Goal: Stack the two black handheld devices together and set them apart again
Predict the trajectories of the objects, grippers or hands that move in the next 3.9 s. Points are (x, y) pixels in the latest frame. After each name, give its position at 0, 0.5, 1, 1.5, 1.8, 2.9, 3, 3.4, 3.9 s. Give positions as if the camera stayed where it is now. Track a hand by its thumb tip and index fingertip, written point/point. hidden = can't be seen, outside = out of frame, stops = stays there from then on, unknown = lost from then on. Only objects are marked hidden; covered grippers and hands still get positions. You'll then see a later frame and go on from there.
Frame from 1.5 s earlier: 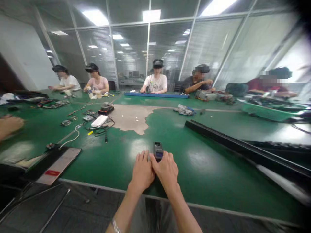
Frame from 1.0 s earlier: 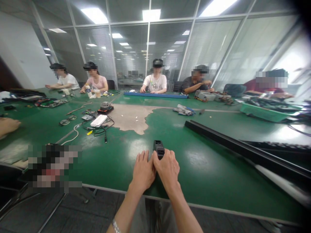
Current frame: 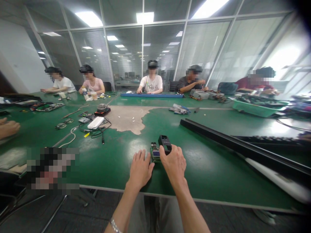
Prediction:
black handheld device casing: (165, 144) (171, 148) (169, 150) (170, 151) (170, 151) (170, 151) (169, 151) (168, 147) (157, 146)
right hand: (164, 147)/(169, 148) (169, 151)/(175, 151) (166, 154)/(179, 148) (176, 153)/(181, 158) (168, 155)/(181, 149) (167, 155)/(179, 149) (167, 155)/(177, 148) (167, 152)/(175, 145) (156, 149)/(169, 139)

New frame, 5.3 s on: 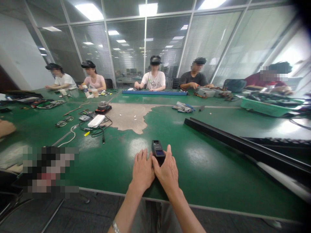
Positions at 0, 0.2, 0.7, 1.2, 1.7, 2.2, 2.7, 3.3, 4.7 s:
black handheld device casing: (158, 151) (158, 151) (158, 151) (157, 151) (156, 151) (157, 151) (160, 149) (171, 146) (177, 152)
right hand: (155, 157)/(170, 145) (155, 156)/(169, 145) (155, 156)/(170, 145) (154, 155)/(170, 145) (154, 154)/(169, 144) (155, 154)/(169, 144) (157, 153)/(172, 142) (167, 149)/(185, 140) (173, 156)/(194, 148)

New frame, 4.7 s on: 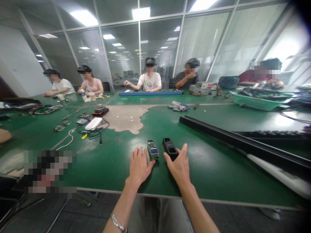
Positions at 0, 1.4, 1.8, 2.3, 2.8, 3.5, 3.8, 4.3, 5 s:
black handheld device casing: (170, 149) (168, 146) (158, 142) (154, 144) (153, 145) (152, 148) (152, 148) (152, 149) (153, 146)
right hand: (166, 153)/(186, 144) (166, 150)/(186, 141) (157, 146)/(176, 137) (153, 147)/(171, 137) (150, 148)/(167, 137) (149, 151)/(166, 140) (149, 151)/(165, 140) (150, 151)/(165, 141) (150, 149)/(167, 138)

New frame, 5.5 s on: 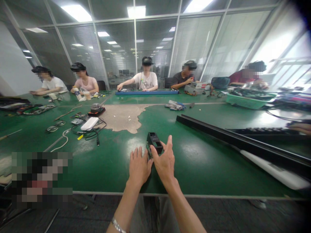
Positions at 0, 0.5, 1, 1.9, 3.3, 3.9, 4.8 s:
black handheld device casing: (155, 142) (164, 144) (166, 147) (166, 148) (152, 146) stops
right hand: (153, 146)/(172, 136) (162, 146)/(181, 137) (164, 151)/(181, 142) (165, 152)/(179, 142) (149, 150)/(165, 138) (150, 153)/(167, 142) (151, 153)/(165, 141)

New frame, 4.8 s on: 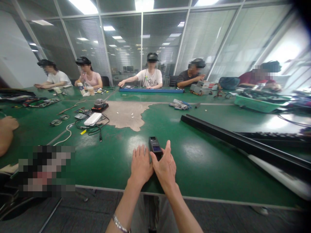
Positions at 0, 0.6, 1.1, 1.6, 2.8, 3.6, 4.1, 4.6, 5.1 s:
black handheld device casing: (155, 147) (156, 145) (161, 141) (171, 142) (172, 147) (171, 148) (166, 143) (157, 142) (155, 145)
right hand: (154, 152)/(170, 141) (154, 150)/(170, 139) (160, 147)/(180, 137) (170, 148)/(191, 139) (169, 152)/(188, 143) (171, 152)/(188, 143) (166, 147)/(184, 138) (156, 145)/(173, 135) (153, 148)/(170, 137)

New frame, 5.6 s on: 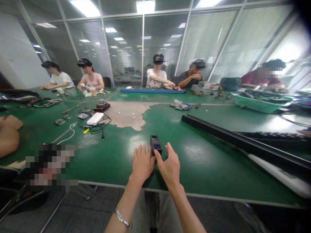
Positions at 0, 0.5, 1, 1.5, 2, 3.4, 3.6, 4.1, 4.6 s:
black handheld device casing: (156, 145) (156, 145) (156, 145) (157, 143) (163, 139) (170, 147) stops
right hand: (156, 150)/(170, 142) (153, 149)/(168, 140) (153, 148)/(168, 140) (154, 147)/(170, 137) (160, 144)/(178, 135) (166, 151)/(184, 142) (166, 151)/(185, 143) (169, 151)/(184, 142) (170, 150)/(184, 141)

